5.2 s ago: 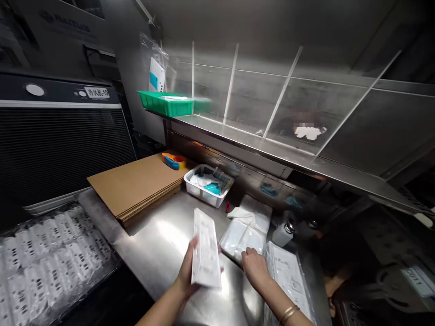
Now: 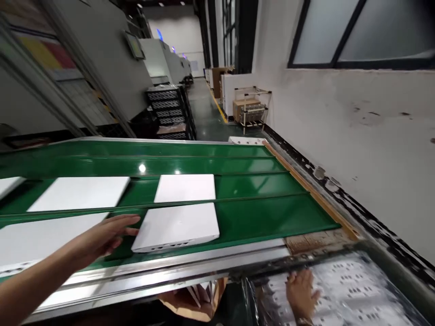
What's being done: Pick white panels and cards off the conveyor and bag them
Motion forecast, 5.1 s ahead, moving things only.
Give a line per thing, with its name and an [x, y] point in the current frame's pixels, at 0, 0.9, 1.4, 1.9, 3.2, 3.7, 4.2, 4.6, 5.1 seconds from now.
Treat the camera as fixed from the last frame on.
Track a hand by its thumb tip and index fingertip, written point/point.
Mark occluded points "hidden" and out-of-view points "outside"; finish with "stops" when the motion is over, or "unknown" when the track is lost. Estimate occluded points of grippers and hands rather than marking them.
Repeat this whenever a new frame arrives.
white plastic panel: [178, 226] [208, 238] hidden hidden hidden hidden hidden hidden hidden
right hand: [294, 271]/[299, 265] [207, 261]/[225, 220] unknown

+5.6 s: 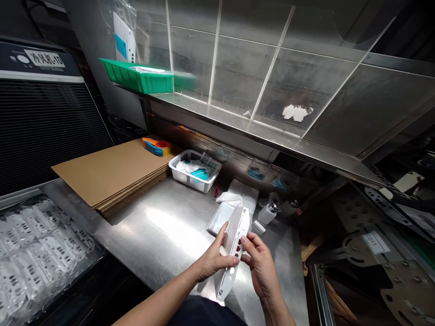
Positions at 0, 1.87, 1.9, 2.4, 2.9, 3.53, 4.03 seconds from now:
white plastic panel: [232, 252] [230, 257] [230, 257] [229, 238] [209, 219] [204, 220] hidden
left hand: [237, 259]/[228, 221] [237, 270]/[225, 225] [238, 270]/[224, 224] [221, 263]/[224, 228] [190, 200]/[212, 210] [187, 205]/[204, 213] unknown
right hand: [245, 236]/[240, 231] [238, 236]/[238, 240] [236, 238]/[237, 239] [230, 268]/[225, 264] [244, 248]/[242, 252] [232, 235]/[234, 242] [240, 216]/[237, 220]

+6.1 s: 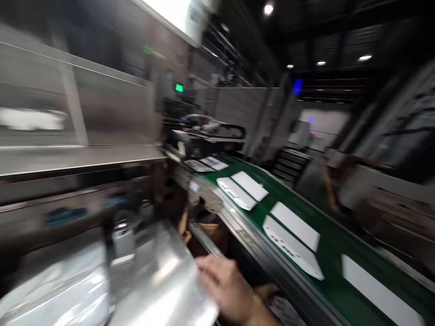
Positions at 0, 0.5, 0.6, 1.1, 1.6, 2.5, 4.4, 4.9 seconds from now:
white plastic panel: [377, 292] [377, 292] [361, 295] outside outside outside outside outside
right hand: [207, 283]/[200, 270] [352, 250]/[357, 251] unknown

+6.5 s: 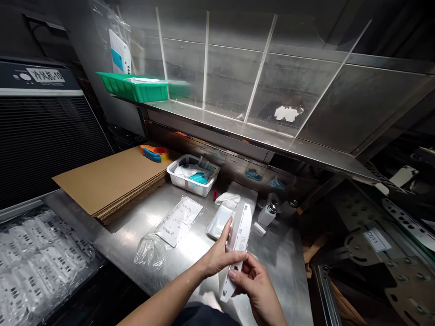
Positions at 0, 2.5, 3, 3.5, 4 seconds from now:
white plastic panel: [236, 249] [207, 222] [194, 215] [191, 225] [211, 251]
left hand: [241, 253]/[230, 219] [186, 206]/[206, 212] [178, 209]/[193, 198] [181, 215]/[196, 212] [203, 254]/[213, 255]
right hand: [233, 269]/[231, 253] [214, 264]/[213, 270] [201, 247]/[198, 249] [219, 253]/[212, 249] [231, 233]/[236, 238]

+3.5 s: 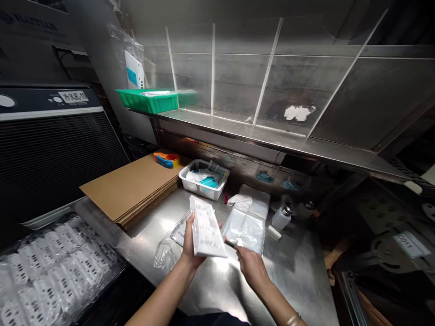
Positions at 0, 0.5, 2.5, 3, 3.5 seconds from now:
white plastic panel: [207, 228] [228, 255] [293, 278] stops
clear plastic bag: [245, 231] [245, 233] [298, 304] stops
left hand: [198, 219]/[212, 216] [222, 258]/[231, 259] unknown
right hand: [237, 256]/[229, 252] [246, 236]/[252, 241] unknown

